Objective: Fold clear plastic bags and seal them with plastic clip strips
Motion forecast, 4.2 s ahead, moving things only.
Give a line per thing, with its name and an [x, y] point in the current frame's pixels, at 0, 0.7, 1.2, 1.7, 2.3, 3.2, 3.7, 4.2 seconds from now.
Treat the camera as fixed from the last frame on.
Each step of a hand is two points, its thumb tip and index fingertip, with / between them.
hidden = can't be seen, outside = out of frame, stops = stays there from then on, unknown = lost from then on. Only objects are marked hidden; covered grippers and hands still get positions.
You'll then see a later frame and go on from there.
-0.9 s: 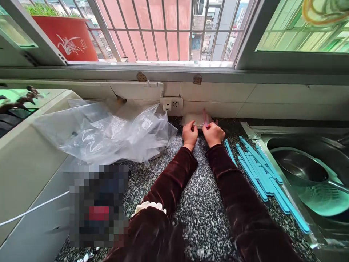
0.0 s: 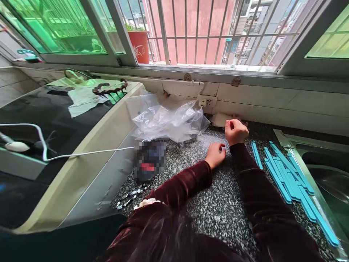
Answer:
clear plastic bag: hidden [165, 124] [169, 126] [207, 129] [219, 198] [218, 197] [216, 198] [222, 204]
left hand: [224, 150]/[226, 147] [161, 120]/[162, 117] [160, 116]/[161, 115] [174, 110]/[173, 112] [199, 166]/[195, 169] [199, 166]/[195, 168] [195, 168]/[189, 171] [197, 185]/[192, 185]
right hand: [227, 121]/[226, 123] [166, 121]/[167, 121] [173, 109]/[173, 113] [256, 83]/[255, 91] [237, 163]/[240, 164] [234, 169]/[234, 169] [237, 167]/[239, 170] [238, 168]/[239, 169]

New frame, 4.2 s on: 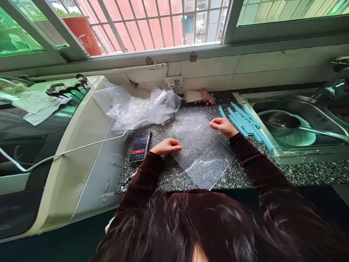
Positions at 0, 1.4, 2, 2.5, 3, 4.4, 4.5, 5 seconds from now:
clear plastic bag: [203, 154] [193, 145] [197, 140] [200, 152] [195, 145] [200, 158] stops
left hand: [182, 147]/[180, 150] [178, 128]/[178, 132] [178, 127]/[177, 133] [178, 129]/[176, 134] [170, 126]/[170, 132] [181, 135]/[179, 137] [181, 134]/[179, 136] [184, 137]/[180, 139]
right hand: [208, 125]/[210, 127] [210, 128]/[215, 131] [213, 125]/[217, 127] [212, 132]/[214, 133] [218, 152]/[222, 156] [195, 137]/[195, 137] stops

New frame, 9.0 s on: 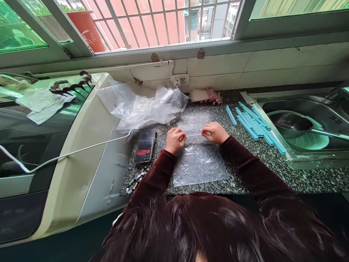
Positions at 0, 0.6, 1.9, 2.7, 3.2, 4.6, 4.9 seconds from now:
right hand: [201, 134]/[202, 135] [201, 133]/[202, 134] [209, 130]/[208, 131] [211, 129]/[212, 131] [212, 128]/[212, 130] [210, 133]/[210, 135] [211, 131]/[210, 133]

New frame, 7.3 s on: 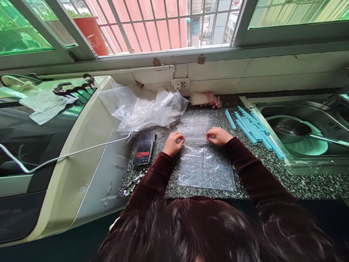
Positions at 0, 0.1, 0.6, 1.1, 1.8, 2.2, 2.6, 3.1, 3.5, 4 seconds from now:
clear plastic bag: [205, 162] [205, 162] [206, 164] [205, 164] [206, 164] [206, 164] [207, 164] [209, 166] [208, 162] [205, 144]
left hand: [184, 139]/[184, 141] [184, 139]/[185, 141] [185, 139]/[186, 141] [185, 139]/[186, 142] [186, 140]/[186, 142] [186, 140]/[187, 142] [187, 141]/[188, 143] [190, 142]/[190, 144] [190, 143]/[189, 144] [188, 141]/[186, 142]
right hand: [208, 138]/[207, 140] [208, 138]/[207, 140] [206, 139]/[206, 141] [204, 140]/[204, 143] [203, 141]/[202, 142] [203, 140]/[203, 142] [202, 141]/[202, 143] [199, 141]/[199, 144] [201, 135]/[202, 138] [216, 120]/[216, 122]

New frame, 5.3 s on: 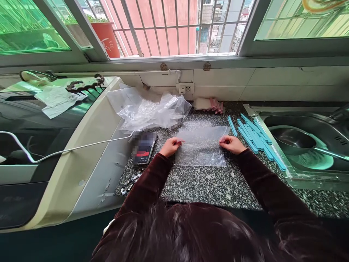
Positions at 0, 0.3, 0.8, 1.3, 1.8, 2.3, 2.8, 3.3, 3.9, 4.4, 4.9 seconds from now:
clear plastic bag: [201, 146] [200, 150] [201, 153] [200, 153] [203, 154] [206, 171] [205, 175] [200, 171] [197, 172] stops
left hand: [180, 143]/[184, 143] [179, 143]/[182, 144] [175, 145]/[183, 147] [189, 149]/[190, 145] [192, 156]/[194, 147] [198, 164]/[197, 161] [201, 148]/[200, 151] [198, 144]/[194, 147] [196, 141]/[191, 145] [197, 141]/[192, 145] [198, 143]/[194, 146]
right hand: [219, 144]/[220, 144] [219, 145]/[219, 145] [220, 144]/[217, 147] [219, 145]/[217, 146] [218, 143]/[216, 142] [215, 145]/[214, 146] [206, 145]/[205, 143] [209, 146]/[211, 148] [208, 147]/[210, 149] [208, 147]/[210, 147] [206, 148]/[210, 151]

